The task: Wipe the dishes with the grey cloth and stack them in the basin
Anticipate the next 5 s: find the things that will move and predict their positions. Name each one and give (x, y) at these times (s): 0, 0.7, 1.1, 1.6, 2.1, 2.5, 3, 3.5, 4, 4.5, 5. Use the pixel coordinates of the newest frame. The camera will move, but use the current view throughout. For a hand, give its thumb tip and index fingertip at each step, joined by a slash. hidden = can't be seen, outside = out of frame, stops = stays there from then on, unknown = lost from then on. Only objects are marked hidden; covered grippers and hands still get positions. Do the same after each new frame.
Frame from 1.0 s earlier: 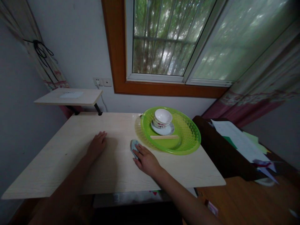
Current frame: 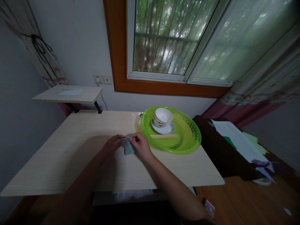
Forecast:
grey cloth: (128, 146) (122, 137) (121, 141) (120, 137) (129, 122) (142, 122) (142, 125) (143, 124) stops
left hand: (124, 142)/(126, 139) (117, 136)/(115, 139) (116, 133)/(115, 136) (116, 132)/(116, 127) (127, 117)/(128, 111) (142, 112)/(143, 108) (138, 121)/(137, 122) (143, 123)/(141, 123) (144, 122)/(141, 118) (147, 122)/(145, 119) (133, 126)/(135, 122)
right hand: (129, 139)/(130, 139) (132, 129)/(133, 132) (128, 134)/(131, 131) (126, 135)/(127, 128) (137, 124)/(136, 117) (153, 123)/(151, 120) (153, 126)/(151, 125) (149, 130)/(144, 126) (157, 128)/(153, 125) (167, 131)/(164, 128) (152, 142)/(145, 136)

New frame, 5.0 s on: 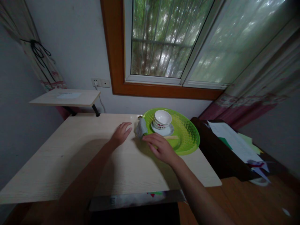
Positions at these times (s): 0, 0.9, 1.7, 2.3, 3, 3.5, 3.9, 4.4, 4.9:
grey cloth: (142, 128) (142, 128) (142, 128) (142, 128) (142, 128) (142, 128) (142, 128) (142, 123) (131, 130)
green plastic basin: (171, 132) (171, 132) (171, 132) (171, 132) (171, 132) (171, 132) (171, 132) (169, 132) (154, 136)
white bowl with red pattern: (163, 117) (163, 117) (163, 117) (163, 117) (163, 117) (163, 117) (163, 117) (162, 117) (151, 120)
white bowl with red pattern: (161, 125) (161, 125) (161, 125) (161, 125) (161, 125) (161, 125) (161, 125) (161, 125) (150, 127)
left hand: (131, 129)/(133, 125) (128, 159)/(130, 143) (128, 159)/(130, 144) (128, 159)/(130, 144) (127, 158)/(130, 143) (115, 147)/(118, 142) (131, 137)/(136, 131) (147, 136)/(147, 134) (129, 137)/(131, 136)
right hand: (149, 144)/(143, 138) (132, 161)/(131, 142) (131, 160)/(131, 143) (131, 160)/(130, 143) (132, 158)/(130, 143) (142, 160)/(135, 154) (167, 123)/(166, 120) (169, 127)/(166, 123) (162, 130)/(156, 126)

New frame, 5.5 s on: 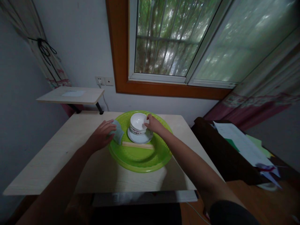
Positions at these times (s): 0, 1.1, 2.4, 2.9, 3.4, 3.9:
grey cloth: (117, 132) (113, 124) (113, 124) (113, 124) (115, 131) (120, 113)
white bowl with red pattern: (139, 121) (143, 118) (153, 134) (156, 136) (155, 140) (155, 140)
white bowl with red pattern: (138, 129) (136, 125) (129, 136) (133, 147) stops
left hand: (114, 135)/(117, 131) (134, 123)/(133, 122) (123, 129)/(130, 127) (128, 139)/(135, 137) (115, 124)/(112, 121) (121, 110)/(119, 112)
right hand: (146, 124)/(147, 119) (151, 121)/(150, 116) (157, 128)/(154, 125) (157, 128)/(155, 127) (154, 130)/(152, 122) (152, 128)/(151, 122)

